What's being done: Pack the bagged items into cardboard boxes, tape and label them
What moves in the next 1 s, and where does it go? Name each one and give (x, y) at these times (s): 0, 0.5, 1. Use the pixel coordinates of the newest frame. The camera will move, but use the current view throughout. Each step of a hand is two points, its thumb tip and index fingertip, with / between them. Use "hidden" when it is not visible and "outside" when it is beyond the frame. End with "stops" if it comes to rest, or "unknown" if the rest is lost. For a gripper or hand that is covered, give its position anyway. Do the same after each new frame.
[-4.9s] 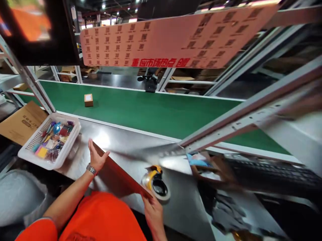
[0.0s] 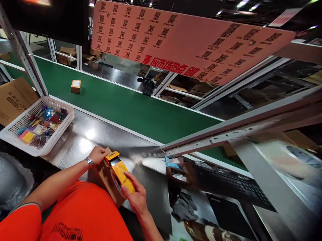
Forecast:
left hand: (112, 153)/(107, 158) (97, 150)/(93, 157) (106, 153)/(99, 163)

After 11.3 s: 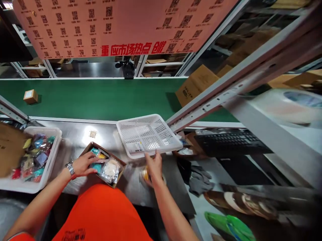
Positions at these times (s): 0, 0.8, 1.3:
white perforated plastic basket: (148, 135) (120, 145) (120, 145)

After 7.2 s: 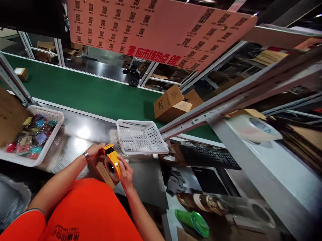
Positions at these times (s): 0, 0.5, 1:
left hand: (108, 141)/(106, 152) (99, 140)/(96, 146) (96, 147)/(92, 149)

